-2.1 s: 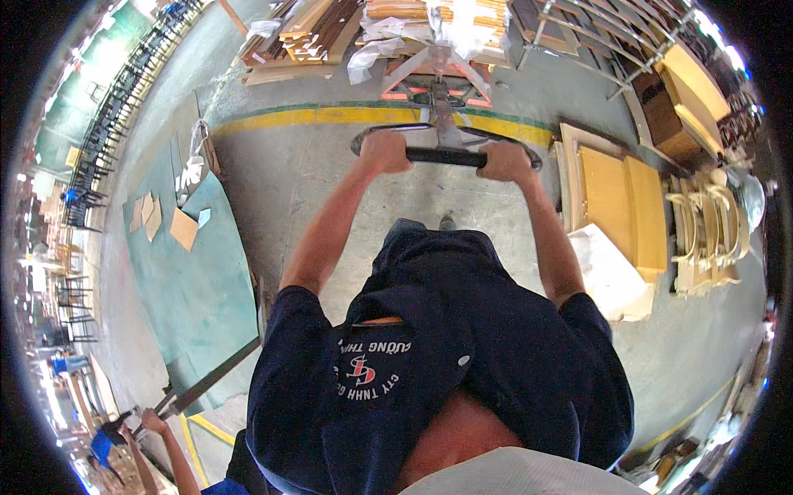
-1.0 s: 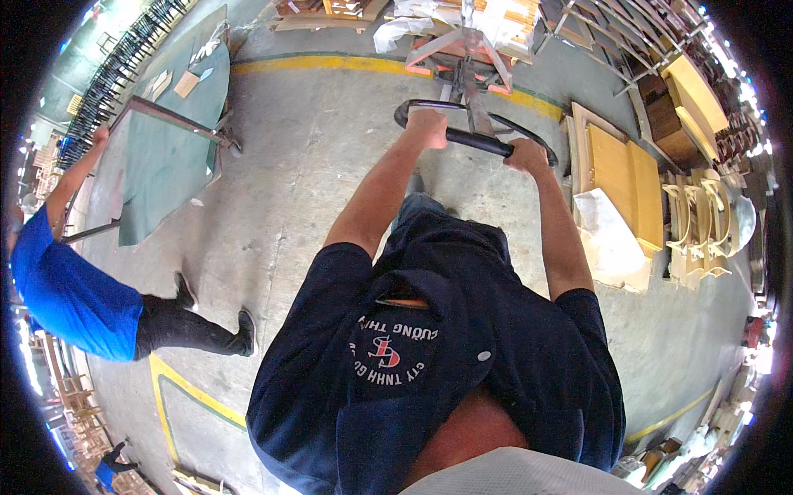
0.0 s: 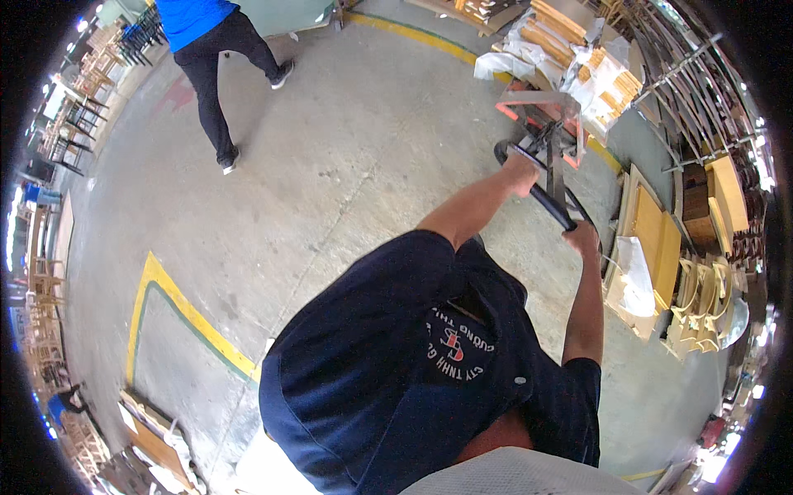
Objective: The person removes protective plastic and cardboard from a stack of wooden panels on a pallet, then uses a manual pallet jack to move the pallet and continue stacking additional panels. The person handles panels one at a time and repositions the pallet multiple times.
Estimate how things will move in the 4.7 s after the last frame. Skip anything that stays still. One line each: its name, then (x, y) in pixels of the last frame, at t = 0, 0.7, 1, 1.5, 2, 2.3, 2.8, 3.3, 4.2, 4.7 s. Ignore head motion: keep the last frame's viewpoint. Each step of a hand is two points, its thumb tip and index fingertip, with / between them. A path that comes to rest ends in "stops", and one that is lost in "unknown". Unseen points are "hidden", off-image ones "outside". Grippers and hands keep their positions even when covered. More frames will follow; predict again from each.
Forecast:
orange manual pallet jack with black handle: (545, 142) (446, 289) (360, 368) (253, 432) (187, 425) (145, 414) (110, 399) (84, 397) (102, 454) (112, 477)
pallet of light wooden panels with white wrap: (567, 64) (513, 152) (382, 313) (232, 437) (159, 429) (115, 413) (91, 398) (72, 398) (103, 459) (111, 485)
left hand: (522, 187)/(523, 181) (390, 309)/(394, 296) (310, 366)/(313, 353) (218, 397)/(220, 389) (166, 387)/(168, 380) (129, 369)/(130, 365) (102, 355)/(102, 350) (77, 353)/(76, 350) (100, 442)/(98, 441) (104, 458)/(102, 457)
right hand: (567, 233)/(570, 224) (445, 358)/(453, 348) (360, 407)/(366, 402) (249, 432)/(252, 430) (188, 419)/(190, 419) (145, 402)/(146, 402) (114, 386)/(115, 386) (87, 380)/(88, 380) (90, 376)/(90, 373) (121, 454)/(121, 451)

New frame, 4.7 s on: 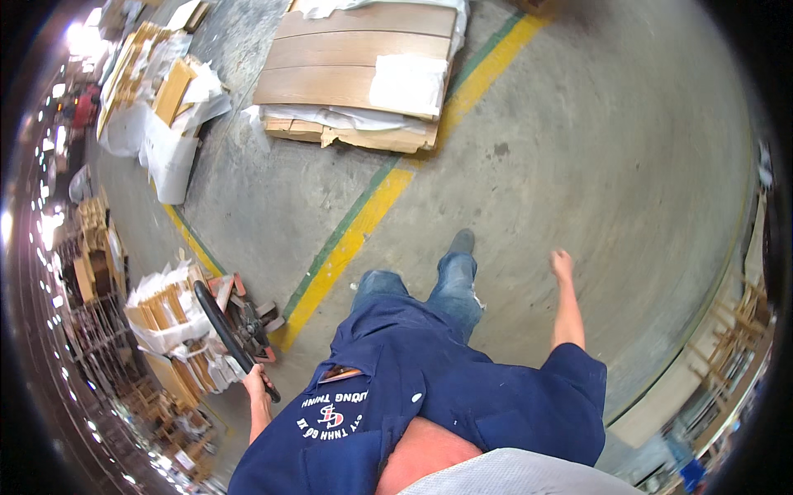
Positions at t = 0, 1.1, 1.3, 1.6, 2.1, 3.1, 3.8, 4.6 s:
orange manual pallet jack with black handle: (245, 324) (283, 297) (289, 293) (285, 306) (295, 323) (284, 298) stops
pallet of light wooden panels with white wrap: (176, 332) (113, 252) (116, 249) (113, 268) (126, 304) (207, 322) stops
pallet of wide brown tabletop panels: (359, 68) (359, 68) (359, 68) (359, 68) (359, 68) (359, 68) (328, 82) (340, 46)
left hand: (260, 363)/(262, 370) (327, 354)/(311, 362) (357, 392)/(336, 396) outside (170, 480)/(164, 483) (185, 153)/(191, 155) (257, 97)/(265, 105) (271, 33)/(279, 38)
right hand: (552, 252)/(553, 258) (433, 11)/(437, 16) (404, 18)/(413, 23) (359, 69)/(368, 74) (287, 121)/(296, 123) (276, 131)/(279, 143) (277, 147)/(281, 143) (275, 88)/(280, 82)

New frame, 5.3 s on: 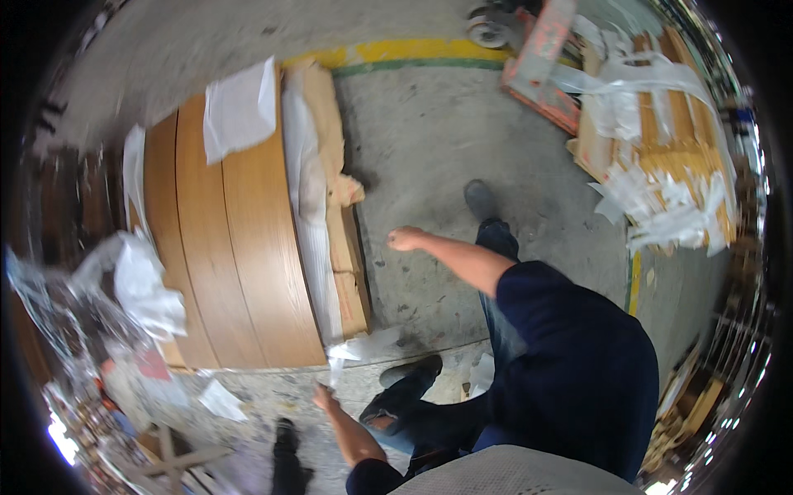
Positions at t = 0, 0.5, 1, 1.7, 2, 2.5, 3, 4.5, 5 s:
left hand: (315, 381)/(323, 385) (365, 305)/(370, 305) outside unknown

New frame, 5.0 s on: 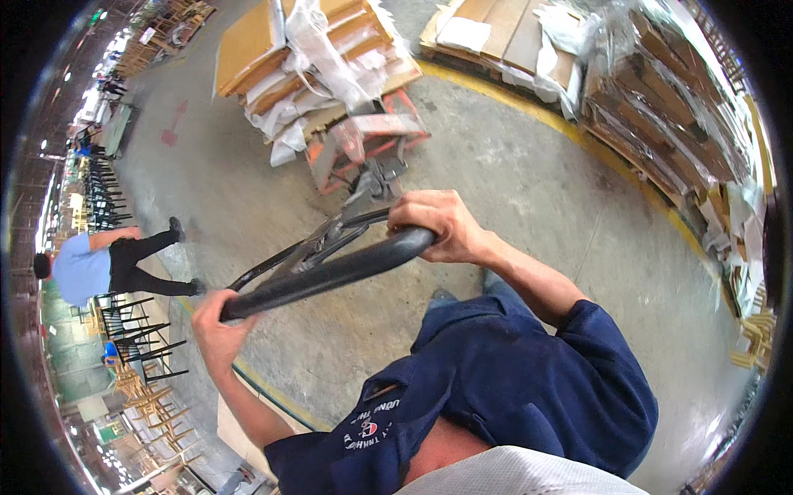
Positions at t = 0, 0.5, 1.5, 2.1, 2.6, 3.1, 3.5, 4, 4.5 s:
orange manual pallet jack with black handle: (362, 192) (338, 145) (308, 135) (229, 165) (200, 155) (188, 162) (196, 156) (201, 149) (220, 144)
pallet of light wooden panels with white wrap: (316, 68) (315, 47) (306, 44) (271, 62) (263, 55) (247, 70) (252, 77) (246, 96) (235, 106)
left hand: (245, 310)/(232, 300) (179, 179)/(184, 187) (186, 248)/(183, 256) (143, 216)/(141, 221) (135, 184)/(134, 186) (144, 155)/(144, 155) (157, 130)/(157, 129) (174, 109)/(174, 106) (203, 91)/(202, 88)
right hand: (403, 240)/(394, 224) (317, 29)/(329, 18) (204, 88)/(207, 79) (170, 105)/(175, 94) (163, 100)/(165, 94) (176, 94)/(179, 88) (185, 99)/(187, 95) (203, 96)/(205, 95) (224, 122)/(225, 122)

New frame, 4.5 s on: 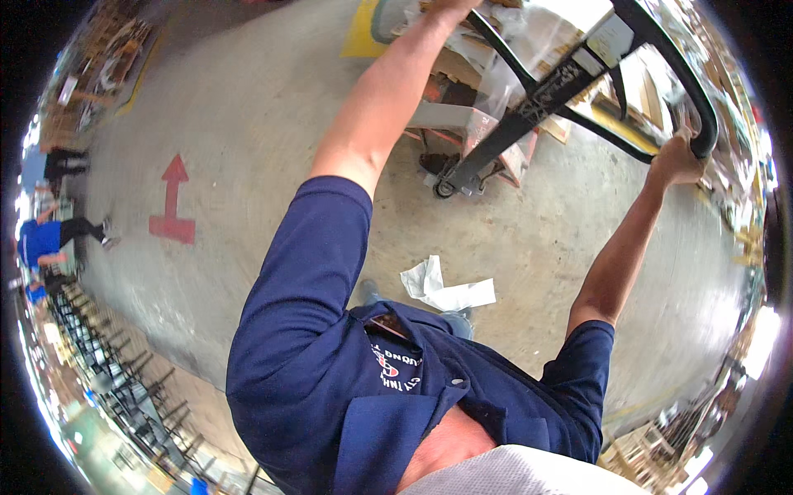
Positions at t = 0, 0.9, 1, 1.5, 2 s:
orange manual pallet jack with black handle: (483, 155) (554, 252) (563, 248) (610, 217) (632, 170)
pallet of light wooden panels with white wrap: (502, 56) (610, 186) (619, 184) (651, 158) (658, 111)
left hand: outside (538, 54)/(541, 52) (538, 50)/(541, 49) (556, 38)/(556, 35) (558, 52)/(555, 50)
right hand: (682, 128)/(687, 130) (665, 231)/(673, 236) (674, 224)/(682, 228) (688, 190)/(696, 190) (673, 108)/(679, 102)

